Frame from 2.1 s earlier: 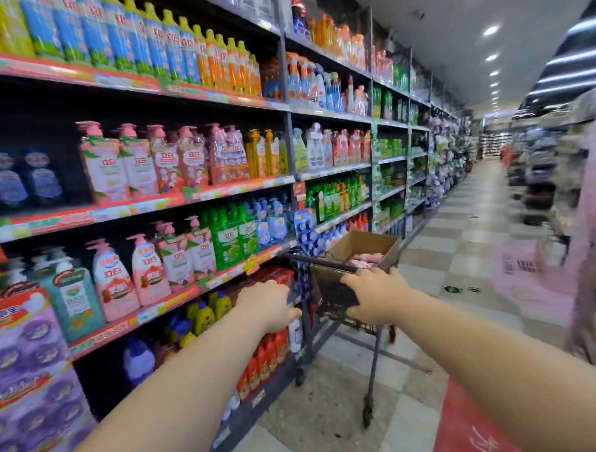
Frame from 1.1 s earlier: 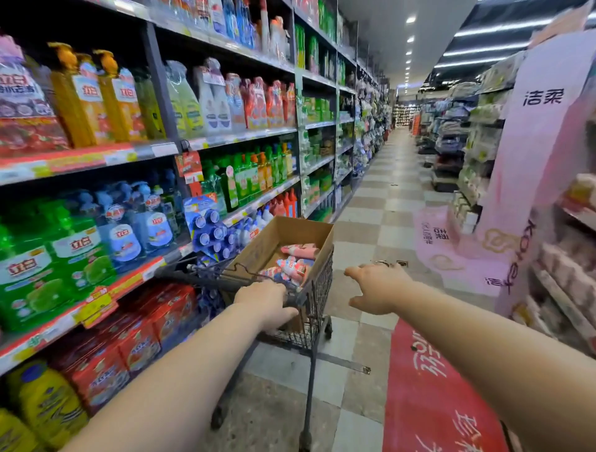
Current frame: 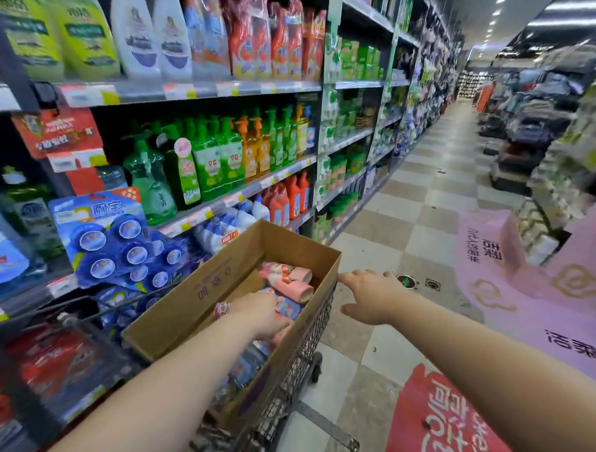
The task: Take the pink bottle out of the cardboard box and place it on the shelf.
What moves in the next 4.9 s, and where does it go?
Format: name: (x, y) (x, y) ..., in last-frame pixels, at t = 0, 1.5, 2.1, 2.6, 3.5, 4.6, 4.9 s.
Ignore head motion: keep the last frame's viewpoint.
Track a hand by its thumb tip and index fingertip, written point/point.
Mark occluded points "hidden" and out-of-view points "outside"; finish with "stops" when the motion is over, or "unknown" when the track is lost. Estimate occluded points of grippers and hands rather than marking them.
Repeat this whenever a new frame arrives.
pink pomegranate pump bottle: (279, 334) (269, 328) (268, 332) (269, 330) (239, 289) outside hidden
pink pomegranate pump bottle: (290, 287) (289, 307) (289, 317) (283, 325) (222, 279) (117, 360) outside
left hand: (290, 316)/(276, 305) (273, 321)/(257, 331) (276, 319)/(269, 328) (280, 315)/(262, 333) (250, 277)/(242, 277) (233, 409)/(218, 429) unknown
right hand: (341, 302)/(338, 275) (291, 275)/(292, 274) (283, 291)/(288, 284) (277, 299)/(281, 285) (256, 252)/(246, 241) (237, 327)/(184, 307) outside

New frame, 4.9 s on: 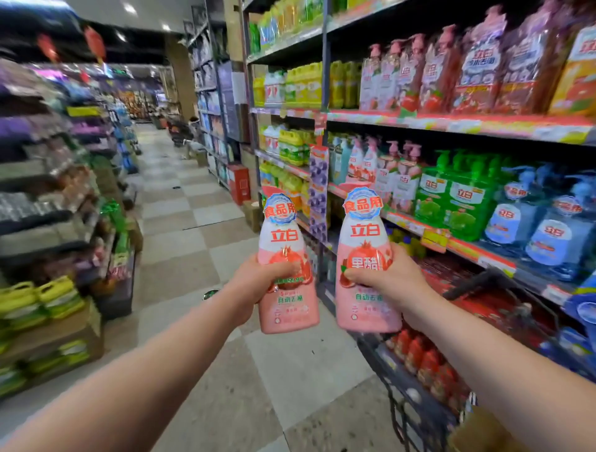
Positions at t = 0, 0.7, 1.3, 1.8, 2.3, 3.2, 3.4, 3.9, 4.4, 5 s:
pink pomegranate pump bottle: (284, 267) (246, 190) (271, 160) (284, 138) (304, 121) (331, 89) (333, 86) (340, 86) (351, 90) (357, 91)
pink pomegranate pump bottle: (365, 264) (293, 180) (304, 149) (303, 130) (324, 104) (359, 89) (361, 89) (357, 88) hidden hidden
left hand: (297, 269)/(291, 260) (253, 187)/(250, 184) (276, 157)/(275, 155) (288, 136)/(287, 135) (307, 120)/(306, 118) (332, 88)/(333, 86) (335, 87)/(336, 85) (342, 87)/(344, 83) (352, 92)/(358, 84) (356, 101)/(366, 86)
right hand: (343, 277)/(356, 256) (278, 188)/(293, 175) (294, 155)/(305, 144) (295, 136)/(305, 127) (317, 110)/(326, 102) (352, 96)/(360, 88) (353, 97)/(366, 84) (355, 72)/(362, 61) (348, 79)/(357, 64) (352, 78)/(363, 63)

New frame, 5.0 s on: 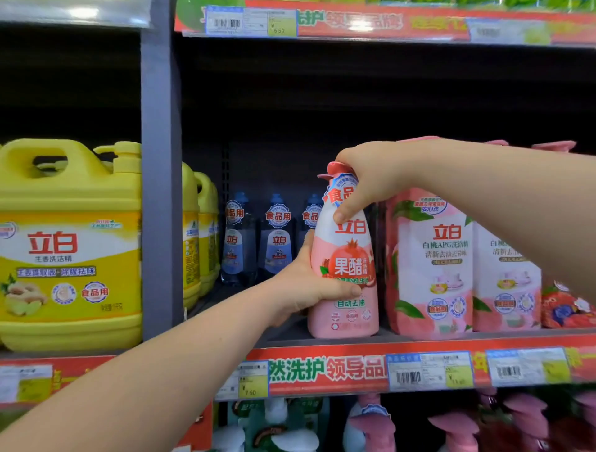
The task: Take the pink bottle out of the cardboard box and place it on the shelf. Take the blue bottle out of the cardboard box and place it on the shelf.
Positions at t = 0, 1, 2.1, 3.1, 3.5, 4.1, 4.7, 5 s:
left hand: (357, 295)/(338, 240) (364, 298)/(346, 240) (374, 302)/(350, 231) unknown
right hand: (330, 219)/(336, 179) (349, 225)/(347, 179) (427, 291)/(420, 222) unknown

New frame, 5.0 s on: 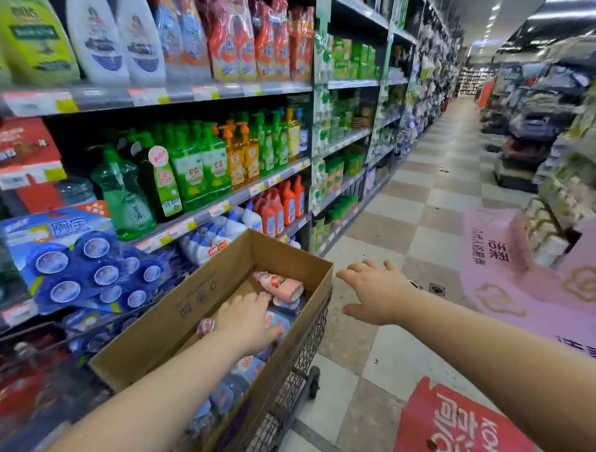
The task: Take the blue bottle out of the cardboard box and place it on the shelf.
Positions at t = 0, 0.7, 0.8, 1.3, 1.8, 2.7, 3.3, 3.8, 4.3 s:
pink pomegranate pump bottle: (204, 334) (204, 334) (204, 334) (234, 328) (233, 335) (229, 318) (162, 301) (89, 318) outside
pink pomegranate pump bottle: (280, 286) (280, 286) (278, 283) (284, 300) (286, 306) (279, 307) (201, 269) (123, 259) (4, 315)
left hand: (284, 325)/(264, 307) (233, 301)/(212, 299) (234, 302)/(213, 303) (231, 316)/(223, 329) (234, 324)/(230, 333) (234, 306)/(227, 313) (176, 285)/(166, 286) (114, 287)/(101, 289) outside
right hand: (339, 302)/(335, 269) (280, 266)/(275, 256) (277, 270)/(273, 259) (273, 281)/(275, 274) (269, 290)/(275, 278) (264, 295)/(265, 282) (204, 255)/(201, 241) (144, 249)/(136, 230) (29, 348)/(15, 297)

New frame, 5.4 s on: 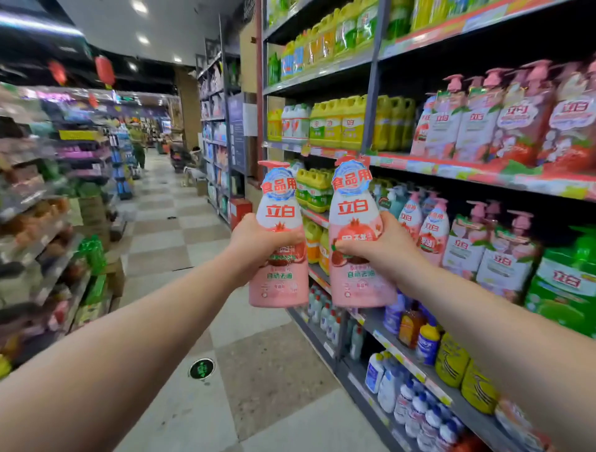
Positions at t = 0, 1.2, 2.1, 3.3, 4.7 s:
pink pomegranate pump bottle: (279, 238) (337, 160) (375, 126) (382, 123) (393, 124)
pink pomegranate pump bottle: (358, 235) (382, 146) (410, 122) (412, 129) (420, 130)
left hand: (303, 241)/(294, 229) (348, 161)/(346, 155) (385, 126)/(383, 123) (391, 121)/(391, 117) (400, 123)/(402, 118)
right hand: (335, 245)/(355, 220) (368, 152)/(387, 140) (398, 130)/(418, 111) (413, 151)/(403, 121) (422, 133)/(416, 109)

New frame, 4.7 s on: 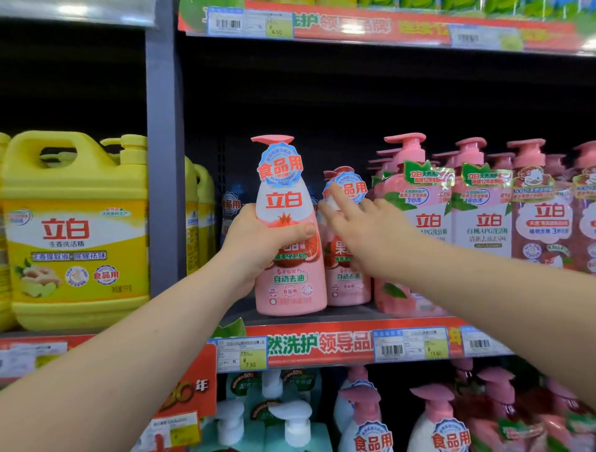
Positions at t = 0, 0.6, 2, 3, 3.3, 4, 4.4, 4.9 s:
pink pomegranate pump bottle: (288, 230) (354, 238) (353, 243) (346, 235) (346, 235) hidden hidden hidden
left hand: (314, 229)/(297, 212) (390, 234)/(347, 217) (361, 290)/(341, 226) (419, 327)/(389, 241) outside/(514, 355) unknown
right hand: (349, 248)/(318, 193) (332, 176)/(335, 159) (355, 225)/(333, 161) (508, 333)/(491, 243) outside unknown

